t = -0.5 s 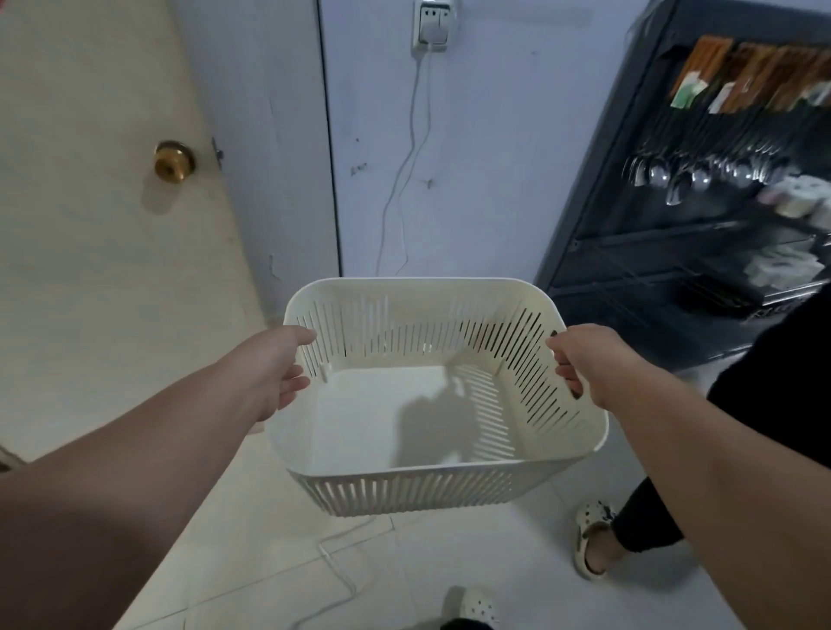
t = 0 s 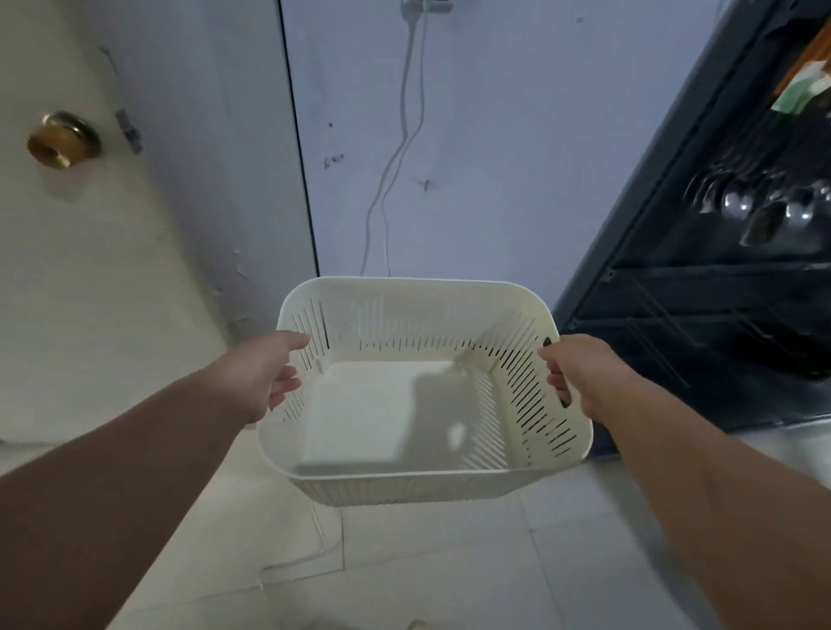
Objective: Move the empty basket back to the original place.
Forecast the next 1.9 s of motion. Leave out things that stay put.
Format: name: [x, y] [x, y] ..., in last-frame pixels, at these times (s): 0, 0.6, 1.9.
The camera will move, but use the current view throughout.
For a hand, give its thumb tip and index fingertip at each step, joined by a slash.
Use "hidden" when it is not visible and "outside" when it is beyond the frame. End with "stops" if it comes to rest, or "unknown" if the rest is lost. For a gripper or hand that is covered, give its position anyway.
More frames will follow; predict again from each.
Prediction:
white slotted plastic basket: [423, 387] [451, 328] [419, 327]
left hand: [312, 333]/[299, 352] [381, 302]/[376, 308] [371, 323]/[366, 327]
right hand: [542, 354]/[540, 354] [530, 307]/[528, 311] [472, 312]/[470, 313]

